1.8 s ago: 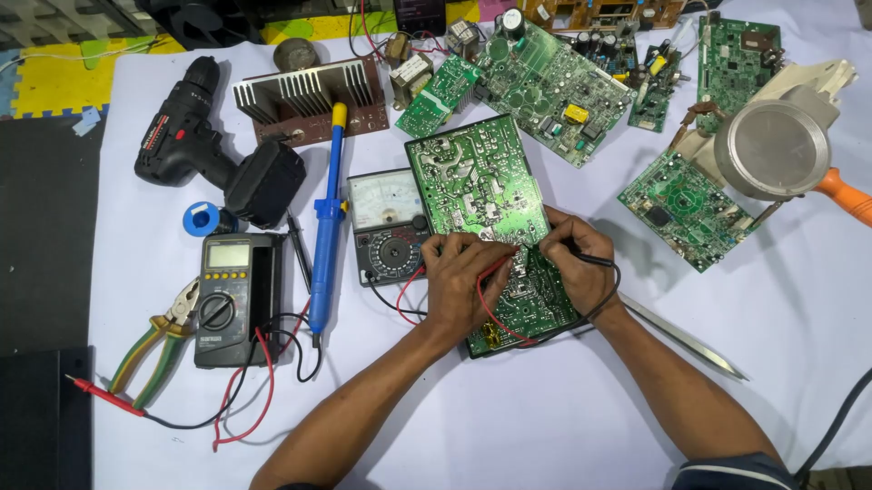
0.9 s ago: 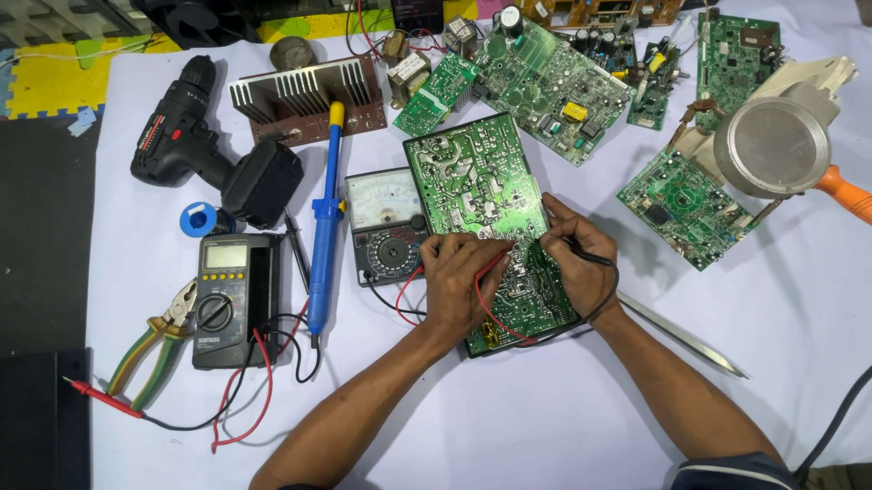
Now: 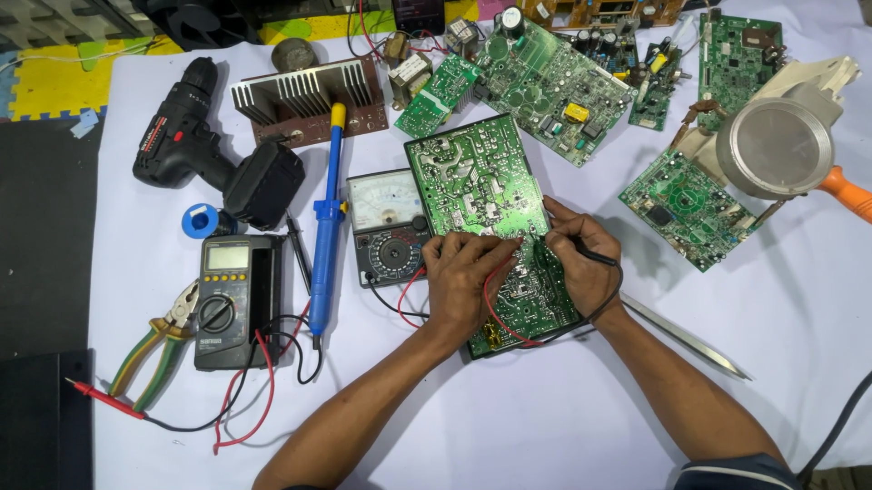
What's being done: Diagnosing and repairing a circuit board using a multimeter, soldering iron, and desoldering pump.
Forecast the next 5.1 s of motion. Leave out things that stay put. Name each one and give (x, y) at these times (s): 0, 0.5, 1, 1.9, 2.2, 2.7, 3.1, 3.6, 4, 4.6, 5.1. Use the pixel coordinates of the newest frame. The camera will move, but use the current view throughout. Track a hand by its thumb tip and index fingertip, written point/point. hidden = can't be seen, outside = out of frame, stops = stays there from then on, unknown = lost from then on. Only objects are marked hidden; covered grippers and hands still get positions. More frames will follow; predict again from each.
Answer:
red multimeter probe: (497, 268) (498, 268) (489, 258) (494, 244) (499, 245) (496, 243) (495, 246) (493, 247) (492, 246) (487, 234) (496, 243)
black multimeter probe: (585, 250) (583, 251) (570, 246) (571, 234) (560, 234) (562, 229) (567, 230) (571, 234) stops
left hand: (514, 257)/(519, 245) (515, 258)/(521, 245) (502, 252)/(507, 237) (508, 231)/(515, 218) (514, 230)/(518, 219) (510, 228)/(516, 214) (508, 229)/(516, 215) (509, 235)/(518, 221) (506, 234)/(513, 220) (493, 230)/(500, 216) (509, 234)/(517, 219)
right hand: (544, 235)/(545, 239) (544, 236)/(545, 240) (536, 230)/(537, 228) (541, 216)/(546, 212) (534, 222)/(542, 212) (535, 215)/(542, 205) (537, 213)/(543, 205) (539, 217)/(543, 211) stops

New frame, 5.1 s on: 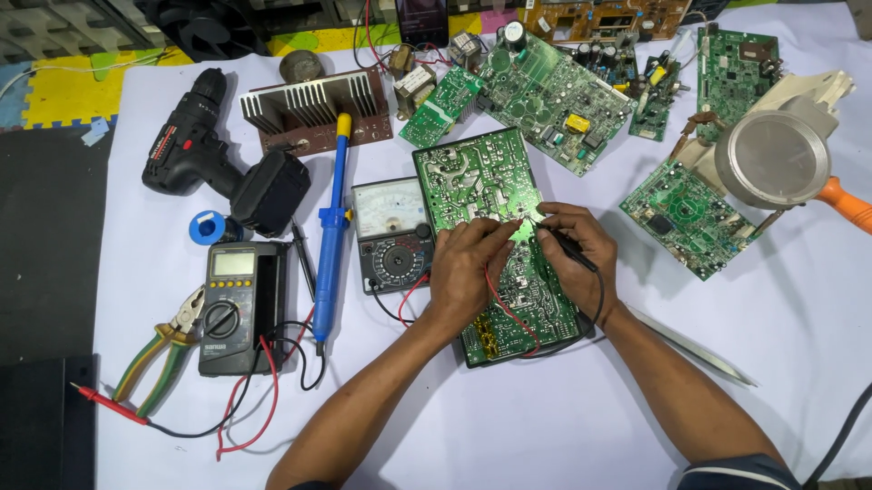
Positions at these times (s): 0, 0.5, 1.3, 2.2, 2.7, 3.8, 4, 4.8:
left hand: (510, 242)/(518, 227) (509, 242)/(518, 227) (514, 238)/(521, 221) (514, 236)/(520, 218) (495, 237)/(499, 222) (501, 240)/(507, 229) stops

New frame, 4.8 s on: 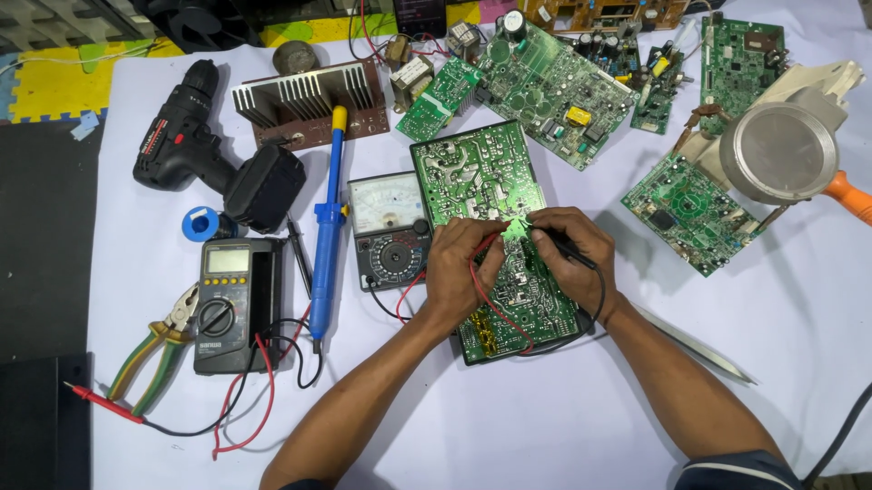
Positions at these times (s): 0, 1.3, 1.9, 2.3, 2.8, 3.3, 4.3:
red multimeter probe: (486, 242) (483, 253) (484, 265) (479, 265) (483, 268) (478, 270) (477, 275)
black multimeter probe: (564, 245) (580, 253) (582, 249) (584, 250) (585, 251) (583, 258) (572, 283)
left hand: (498, 237)/(505, 229) (493, 251)/(501, 249) (502, 267)/(503, 258) (498, 266)/(497, 262) (502, 271)/(501, 266) (497, 276)/(495, 275) (492, 287)/(489, 275)
right hand: (533, 228)/(534, 226) (535, 247)/(533, 247) (537, 243)/(535, 247) (539, 243)/(538, 249) (539, 246)/(539, 251) (536, 260)/(535, 264) (528, 268)/(536, 275)

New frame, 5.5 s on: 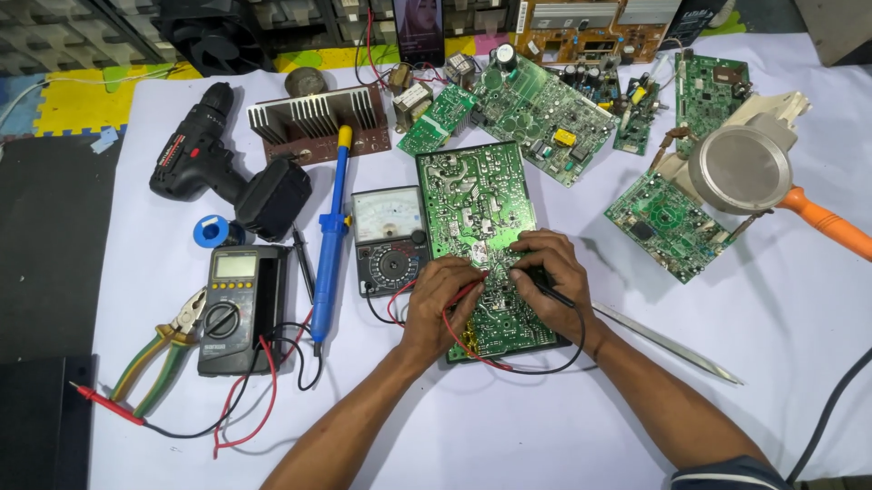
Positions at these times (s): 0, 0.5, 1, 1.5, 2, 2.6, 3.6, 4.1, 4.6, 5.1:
red multimeter probe: (466, 290) (468, 289) (467, 289) (463, 286) (457, 287) (456, 291) (459, 293) (458, 293) (456, 299) (453, 303)
left hand: (486, 285)/(484, 277) (485, 285)/(487, 279) (484, 283)/(486, 280) (480, 280)/(482, 274) (470, 274)/(470, 266) (472, 275)/(472, 267) (477, 283)/(478, 283) (476, 282)/(476, 283) (475, 288)/(477, 291) (472, 290)/(473, 296)
right hand: (510, 270)/(515, 269) (508, 267)/(510, 266) (506, 271)/(508, 269) (508, 267)/(508, 264) (506, 265)/(507, 261) (508, 266)/(507, 262) (504, 276)/(502, 274) (505, 275)/(504, 272) (504, 277)/(502, 275) (502, 283)/(503, 285)

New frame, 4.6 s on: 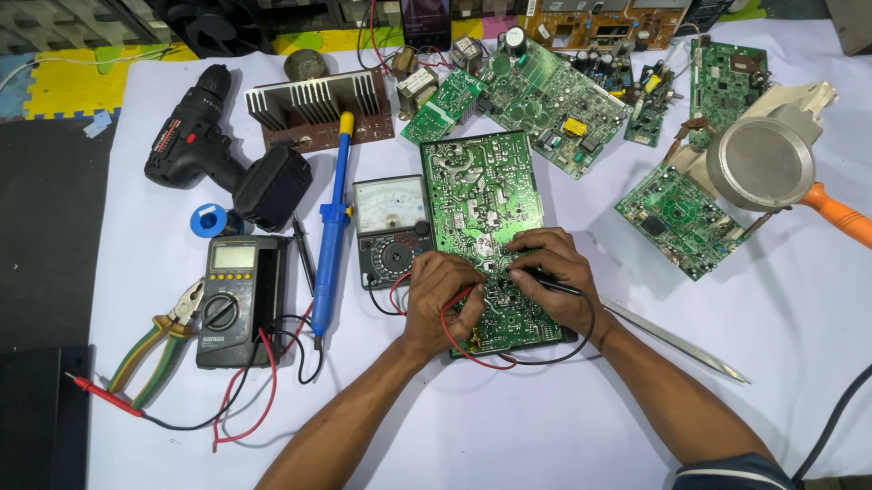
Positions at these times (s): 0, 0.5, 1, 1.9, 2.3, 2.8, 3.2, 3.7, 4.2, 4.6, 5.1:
red multimeter probe: (462, 293) (458, 297) (459, 297) (464, 311) (443, 296) (437, 301) stops
black multimeter probe: (552, 283) (554, 286) (551, 289) (512, 310) (463, 296) (442, 301) stops
long metal tweezers: (679, 343) (679, 343) (679, 343) (679, 343) (638, 318) (639, 264) (634, 249) (585, 265) (582, 286) (585, 287) (581, 299)
left hand: (481, 282)/(483, 286) (478, 285)/(479, 290) (478, 286)/(480, 291) (488, 296)/(492, 288) (465, 271)/(471, 258) stops
right hand: (511, 271)/(509, 269) (509, 277)/(509, 279) (507, 281)/(508, 282) (488, 321)/(489, 284) (639, 323)/(662, 308) (628, 275)/(648, 273) (585, 275)/(587, 271) (505, 273)/(507, 262) (510, 283)/(511, 277) (512, 280)/(510, 276) (506, 275)/(502, 267)

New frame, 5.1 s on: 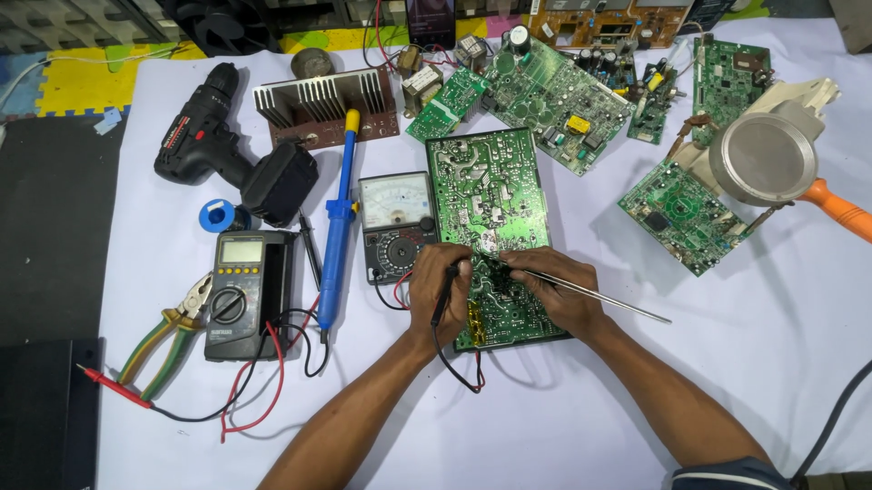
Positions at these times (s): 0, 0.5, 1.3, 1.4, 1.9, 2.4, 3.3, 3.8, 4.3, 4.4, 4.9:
long metal tweezers: (586, 291) (585, 284) (600, 267) (604, 262) (603, 254) (596, 264) (593, 269) (594, 255) (600, 251) (603, 242) (603, 250)
right hand: (511, 270)/(507, 262) (512, 269)/(509, 263) (526, 271)/(522, 271) (529, 268)/(525, 269) (531, 271)/(527, 273) (524, 281)/(522, 278) (520, 291)/(516, 291) (522, 284)/(515, 285) (535, 268)/(529, 273) stops

